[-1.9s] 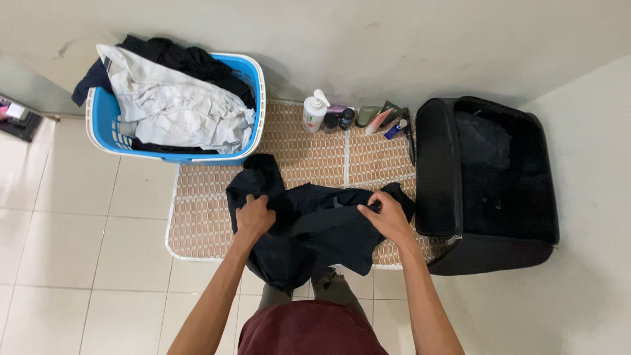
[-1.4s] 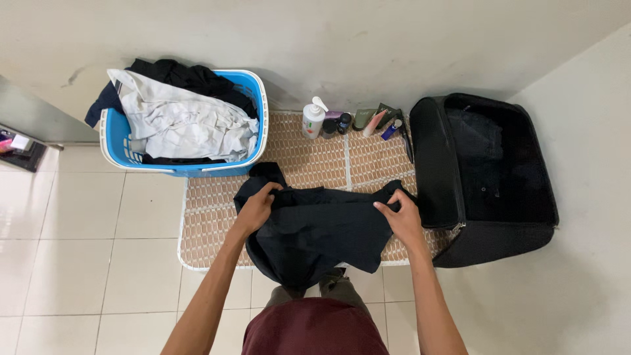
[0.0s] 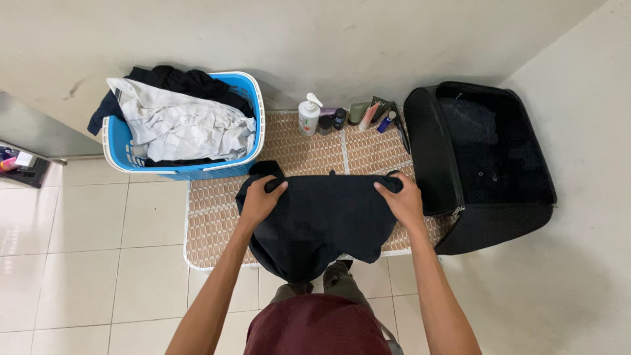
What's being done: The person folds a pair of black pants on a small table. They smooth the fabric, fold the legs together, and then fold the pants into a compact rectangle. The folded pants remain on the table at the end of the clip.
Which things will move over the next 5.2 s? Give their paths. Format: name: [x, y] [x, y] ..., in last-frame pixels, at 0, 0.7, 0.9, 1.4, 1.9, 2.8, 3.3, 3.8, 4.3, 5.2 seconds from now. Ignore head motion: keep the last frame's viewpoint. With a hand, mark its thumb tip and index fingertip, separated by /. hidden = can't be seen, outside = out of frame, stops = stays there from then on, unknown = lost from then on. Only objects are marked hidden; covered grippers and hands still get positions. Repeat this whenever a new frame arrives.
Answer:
black pants: [317, 217] [317, 225] [318, 224] [316, 224] [318, 208] [360, 175] [422, 191] [442, 211] [399, 218] [276, 252]
left hand: [287, 182]/[277, 178] [322, 192]/[314, 182] [320, 195]/[314, 184] [325, 195]/[316, 191] [311, 194]/[309, 174] [334, 158]/[339, 130] [397, 161]/[406, 135] [421, 185]/[420, 158] [361, 220]/[353, 192] [213, 279]/[207, 266]
right hand: [376, 185]/[385, 182] [330, 196]/[336, 181] [332, 196]/[339, 186] [329, 204]/[325, 194] [349, 196]/[354, 178] [402, 153]/[416, 145] [468, 171]/[478, 168] [483, 197]/[485, 186] [414, 196]/[414, 181] [275, 242]/[272, 216]

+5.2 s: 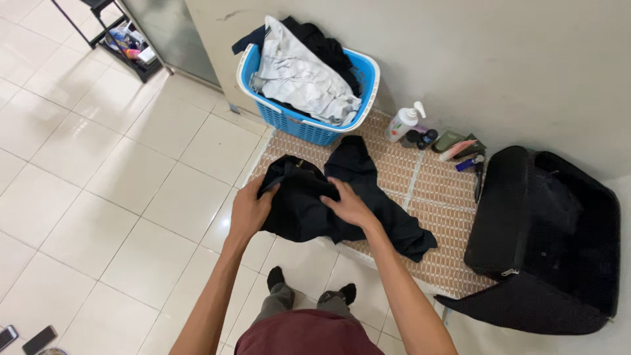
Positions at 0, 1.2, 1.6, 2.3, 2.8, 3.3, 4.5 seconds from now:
black pants: [325, 202] [304, 179] [391, 184] [408, 186] [370, 198] [358, 187] [377, 190]
left hand: [276, 187]/[273, 177] [237, 153]/[240, 151] [327, 145]/[330, 147] [348, 154]/[342, 148] [295, 170]/[290, 173] [271, 156]/[268, 153] [430, 195]/[437, 192]
right hand: [323, 198]/[330, 176] [359, 190]/[355, 167] [466, 183]/[468, 158] [456, 177]/[460, 166] [372, 198]/[372, 185] [352, 199]/[355, 184] [445, 237]/[453, 228]

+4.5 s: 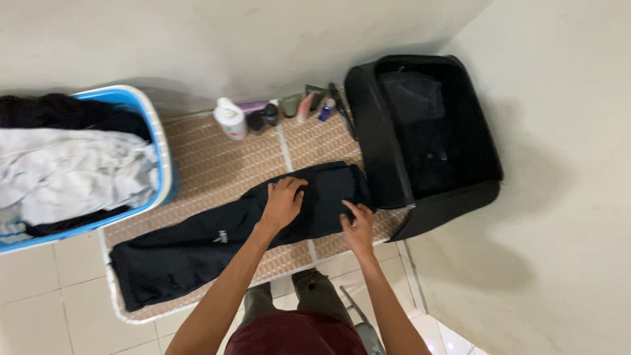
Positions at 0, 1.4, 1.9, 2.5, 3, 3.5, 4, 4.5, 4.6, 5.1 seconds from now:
black pants: [245, 227] [251, 228] [256, 229] [234, 232] [226, 240] [218, 244] [209, 246] stops
left hand: [300, 193]/[304, 184] [296, 206]/[287, 192] [324, 205]/[320, 202] [270, 212]/[266, 217] [235, 232]/[224, 226] [200, 258]/[203, 259] [220, 282]/[224, 262] [183, 270]/[177, 271] [177, 269]/[171, 272] [189, 276]/[188, 262]
right hand: [343, 217]/[345, 201] [334, 218]/[336, 209] [353, 236]/[354, 227] [332, 216]/[334, 207] [285, 229]/[281, 220] [252, 258]/[256, 246] [235, 279]/[229, 274] [245, 271]/[244, 268] [239, 287]/[240, 267] [271, 273]/[269, 267]

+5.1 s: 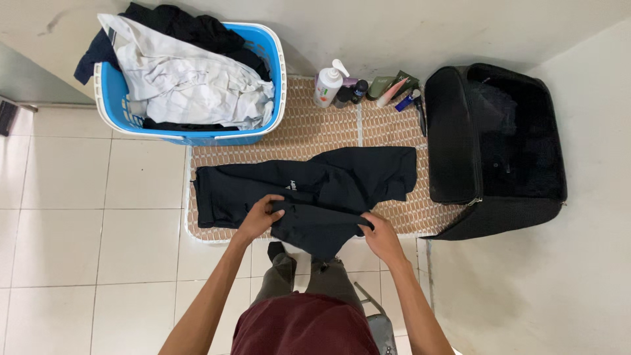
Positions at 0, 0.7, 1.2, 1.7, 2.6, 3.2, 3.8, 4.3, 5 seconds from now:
black pants: [308, 193] [310, 193] [300, 193] [307, 192] [325, 190] [311, 195] [311, 190] [310, 194] [319, 196]
left hand: [282, 213]/[281, 202] [257, 190]/[258, 180] [214, 195]/[210, 186] [244, 192]/[229, 175] [396, 173]/[397, 162] [403, 180]/[398, 170] [362, 185]/[372, 180] [374, 191]/[359, 171] [369, 144]/[366, 147]
right hand: [362, 226]/[358, 221] [341, 220]/[346, 215] [313, 221]/[321, 219] [319, 207]/[325, 187] [413, 195]/[419, 186] [407, 202]/[412, 192] [406, 188]/[389, 188] [393, 194]/[391, 176] [429, 181]/[425, 168]

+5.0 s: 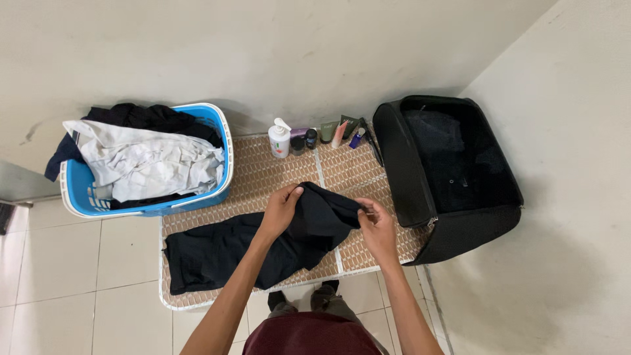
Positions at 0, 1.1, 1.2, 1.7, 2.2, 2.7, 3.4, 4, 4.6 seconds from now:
black pants: [261, 243] [302, 228] [305, 227] [315, 223] [303, 226] [308, 222] [316, 221] [320, 223] [321, 224]
left hand: [301, 187]/[302, 190] [367, 164]/[366, 165] [378, 162]/[377, 160] [379, 167]/[378, 157] [324, 206]/[324, 198] [358, 191]/[353, 185] [392, 168]/[390, 173] [406, 176]/[404, 170] [415, 170]/[415, 162]
right hand: [359, 211]/[354, 200] [408, 199]/[410, 184] [408, 206]/[414, 190] [425, 186]/[424, 181] [428, 178]/[430, 166] [425, 187]/[424, 190] [431, 208]/[429, 206] [442, 208]/[442, 196] [445, 207]/[439, 198]

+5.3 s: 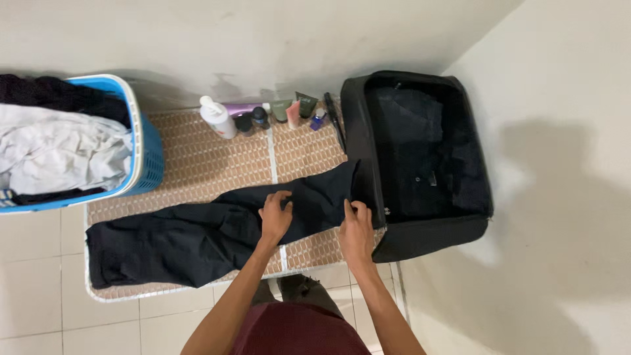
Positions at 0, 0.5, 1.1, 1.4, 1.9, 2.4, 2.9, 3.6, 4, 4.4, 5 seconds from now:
black pants: [225, 232] [215, 232] [203, 235] [200, 231] [177, 242] [167, 249] [181, 253] [228, 247] [226, 232] [228, 239] [233, 242]
left hand: [291, 204]/[289, 194] [218, 221]/[218, 211] [126, 266]/[106, 257] [136, 268]/[124, 264] [118, 274]/[102, 280] [155, 280]/[137, 280] [234, 282]/[215, 279] [304, 274]/[309, 266] [274, 259]/[273, 230] [304, 271]/[305, 228] [370, 238]/[370, 235]
right hand: [347, 220]/[347, 201] [288, 235]/[293, 215] [183, 267]/[173, 247] [163, 274]/[154, 255] [148, 284]/[142, 261] [198, 253]/[202, 241] [262, 254]/[262, 242] [371, 242]/[368, 234] [396, 215]/[393, 213] [397, 217]/[397, 217] [401, 227]/[396, 236]

